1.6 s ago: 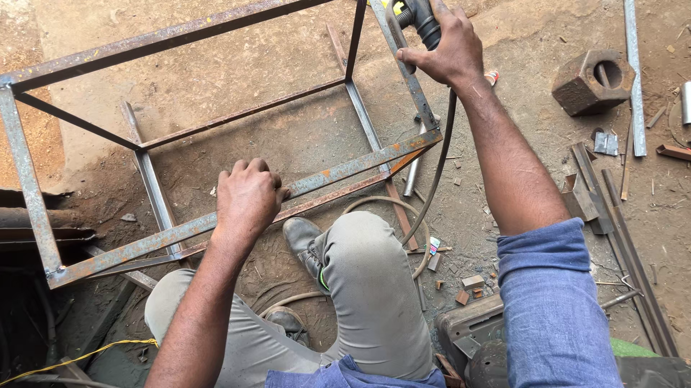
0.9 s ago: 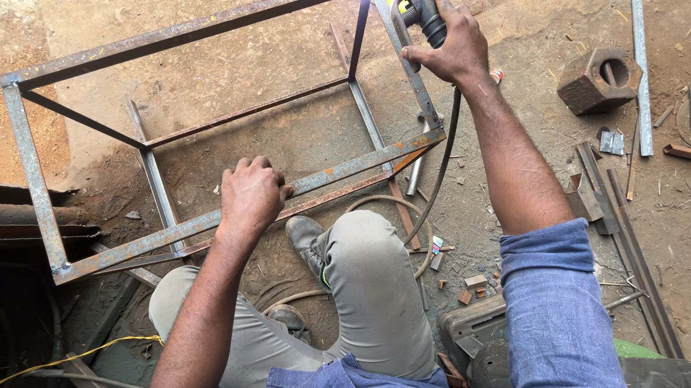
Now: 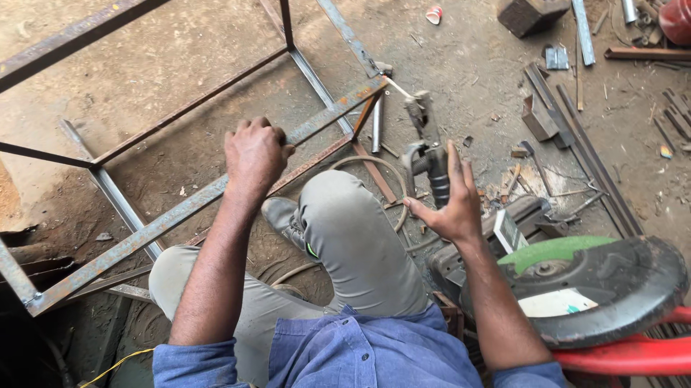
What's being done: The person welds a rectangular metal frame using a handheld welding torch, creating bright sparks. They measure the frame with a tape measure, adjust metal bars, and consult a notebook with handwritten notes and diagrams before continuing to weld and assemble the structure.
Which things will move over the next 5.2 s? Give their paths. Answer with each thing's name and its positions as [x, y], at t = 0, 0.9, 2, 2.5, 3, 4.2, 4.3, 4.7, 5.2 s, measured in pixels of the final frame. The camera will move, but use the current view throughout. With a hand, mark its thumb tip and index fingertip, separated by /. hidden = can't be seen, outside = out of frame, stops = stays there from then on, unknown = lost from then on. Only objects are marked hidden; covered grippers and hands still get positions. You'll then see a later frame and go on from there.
rectangular angle-iron frame: [189, 124] [199, 132] [203, 137] [200, 199] [200, 199] [181, 164] [183, 167] [188, 168] [213, 154]
welding electrode holder: [430, 156] [419, 151] [453, 148] [447, 191] [429, 167] stops
blue and white tape measure: hidden hidden hidden [249, 168] [250, 157] [179, 272] [181, 271] [232, 267] [288, 261]
left hand: [294, 152]/[279, 144] [296, 155]/[282, 146] [294, 161]/[282, 150] [266, 159]/[259, 142] [279, 158]/[261, 148] [138, 269]/[147, 265] [140, 268]/[150, 263] [204, 252]/[215, 254] [249, 244]/[249, 254]
right hand: [407, 201]/[456, 142] [400, 197]/[442, 140] [436, 170]/[447, 157] [462, 182]/[471, 174] [422, 298]/[437, 243] [324, 123]/[315, 126] [324, 121]/[315, 126] [315, 151]/[306, 142] [322, 155]/[303, 140]

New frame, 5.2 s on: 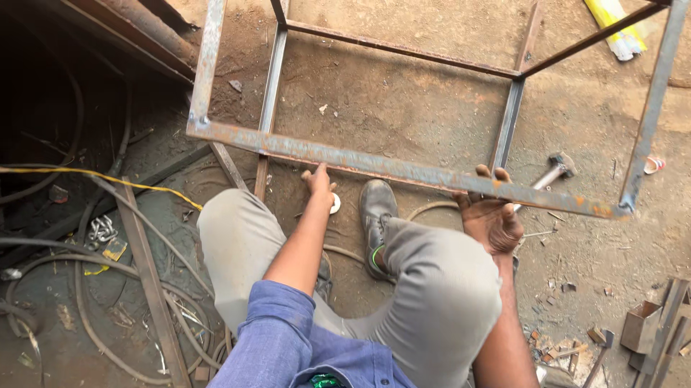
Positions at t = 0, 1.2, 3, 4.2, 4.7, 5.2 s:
rectangular angle-iron frame: [416, 92] [395, 70] [406, 91] [397, 116] [392, 90] [421, 113]
blue and white tape measure: [334, 203] hidden hidden hidden hidden [332, 221]
left hand: [324, 159]/[313, 164] [339, 141]/[338, 141] [375, 213]/[364, 167] [360, 197]/[355, 193] [361, 191]/[358, 189] [368, 215]/[370, 203]
right hand: [506, 208]/[498, 171] outside [521, 43]/[535, 13] outside unknown

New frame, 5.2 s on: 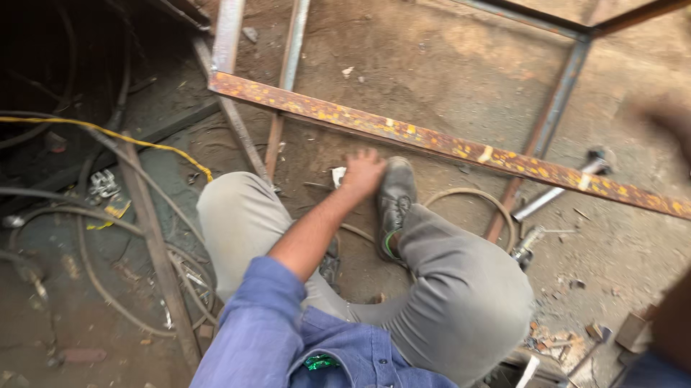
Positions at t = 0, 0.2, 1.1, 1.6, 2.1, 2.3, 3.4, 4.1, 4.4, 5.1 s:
blue and white tape measure: [339, 177] [340, 180] [356, 248] [296, 141] [113, 53] [68, 32] [92, 59] [126, 79] [125, 80] [334, 78]
left hand: [376, 174]/[380, 162] [358, 179]/[364, 168] [382, 251]/[367, 195] [333, 164]/[326, 75] [102, 33]/[98, 26] [117, 34]/[111, 33] [122, 62]/[107, 43] [148, 80]/[134, 70] [147, 80]/[135, 70] [386, 38]/[373, 32]
right hand: [594, 174]/[647, 84] [565, 263]/[635, 169] [399, 201]/[386, 158] [480, 90]/[481, 83] outside outside outside outside outside unknown

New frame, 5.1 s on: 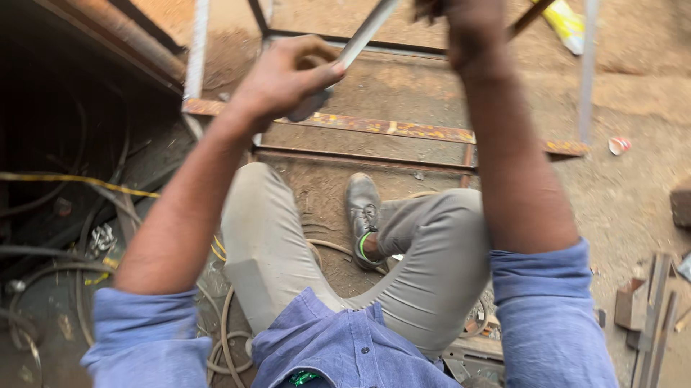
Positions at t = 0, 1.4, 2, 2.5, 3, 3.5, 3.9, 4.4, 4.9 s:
rectangular angle-iron frame: [389, 75] [389, 75] [389, 75] [389, 75] [389, 75] [389, 75] [389, 75] [389, 75] [398, 56]
welding electrode holder: hidden hidden hidden [498, 274] [498, 274] [495, 257] [493, 246] [497, 247] [669, 286]
blue and white tape measure: [310, 99] hidden [644, 214] [659, 241] [625, 227] [556, 167] [383, 111] [354, 127] hidden
left hand: [336, 70]/[329, 73] outside/[354, 1] outside/[358, 1] outside outside [486, 60]/[481, 41] [402, 57]/[399, 64] [384, 137]/[380, 104] [434, 122]/[429, 106]

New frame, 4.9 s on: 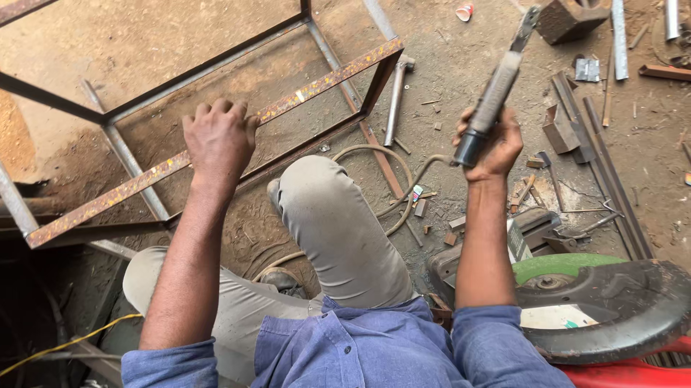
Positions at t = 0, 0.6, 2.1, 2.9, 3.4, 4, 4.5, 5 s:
rectangular angle-iron frame: [200, 92] [210, 102] [256, 148] [249, 139] [250, 137] [239, 144] [258, 158] [276, 177]
welding electrode holder: [493, 97] [436, 107] [484, 163] [489, 150] [494, 127] [472, 167] [365, 132] [359, 117]
left hand: [255, 121]/[241, 112] [265, 127]/[247, 132] [203, 319]/[200, 329] [160, 274]/[154, 276] [175, 273]/[168, 277] [166, 262]/[153, 269] [173, 295]/[166, 295] [183, 302]/[183, 305]
right hand: [505, 110]/[485, 92] [412, 151]/[458, 93] [476, 142]/[488, 154] [480, 135]/[490, 139] [484, 133]/[497, 127] [484, 173]/[477, 162] [362, 154]/[378, 139] [357, 138]/[384, 122]

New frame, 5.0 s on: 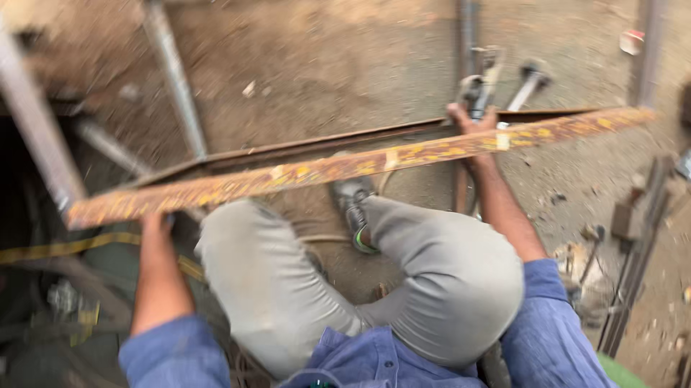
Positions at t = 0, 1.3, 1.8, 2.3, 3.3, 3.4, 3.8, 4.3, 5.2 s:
rectangular angle-iron frame: [335, 97] [296, 81] [296, 81] [296, 81] outside outside outside outside outside
welding electrode holder: [478, 95] [489, 109] [619, 228] outside outside outside outside outside outside
blue and white tape measure: hidden [127, 251] [186, 258] outside hidden hidden hidden hidden hidden
left hand: [161, 176]/[158, 176] [106, 221]/[109, 218] [197, 245]/[202, 229] outside [37, 4]/outside [38, 3]/outside [37, 4]/outside [45, 1]/outside [17, 35]/outside
right hand: [454, 112]/[485, 106] [462, 147]/[490, 127] [627, 240]/[612, 206] outside outside outside outside outside [148, 54]/outside

